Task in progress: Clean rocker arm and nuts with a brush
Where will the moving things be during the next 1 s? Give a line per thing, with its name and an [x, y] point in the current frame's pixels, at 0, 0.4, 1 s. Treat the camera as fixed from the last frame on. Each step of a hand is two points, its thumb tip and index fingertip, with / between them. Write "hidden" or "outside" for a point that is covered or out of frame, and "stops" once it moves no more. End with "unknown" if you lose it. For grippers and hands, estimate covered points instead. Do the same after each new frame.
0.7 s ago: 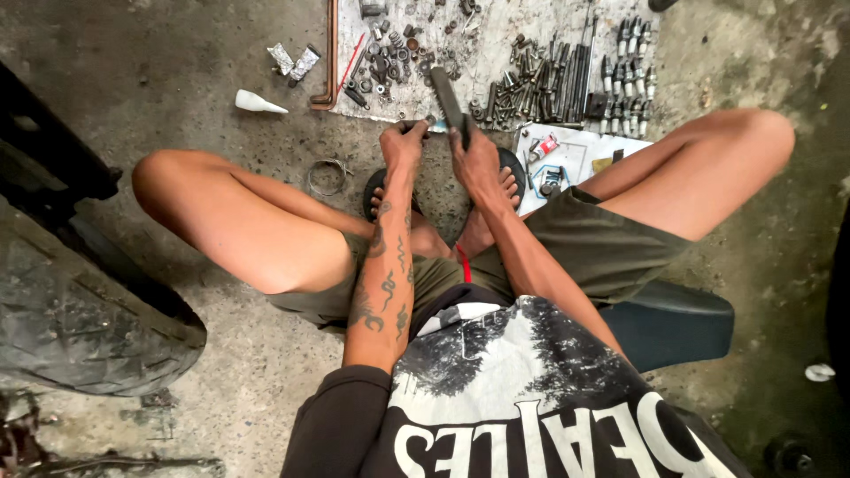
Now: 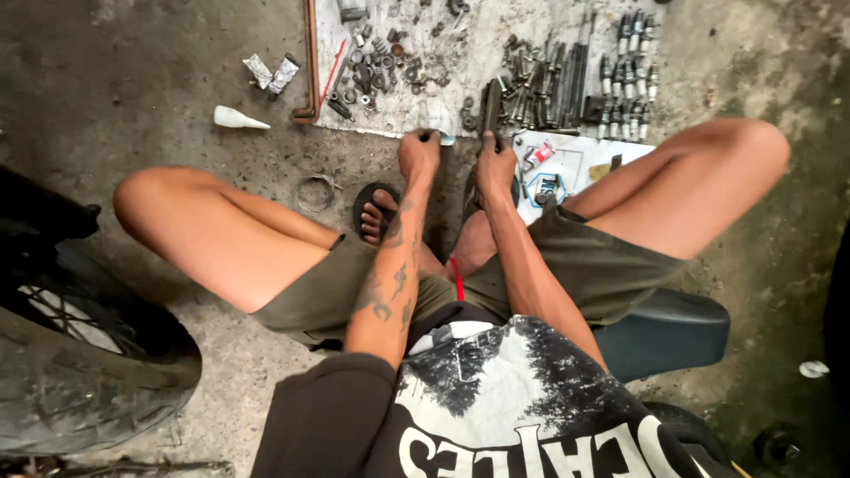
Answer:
wire brush: [491, 112] [461, 101] [455, 100]
small metal nut: [426, 134] [412, 111] hidden
left hand: [435, 133]/[431, 134] [417, 108]/[418, 104] [423, 100]/[415, 98]
right hand: [493, 133]/[495, 136] [462, 126]/[465, 124] [461, 125]/[466, 125]

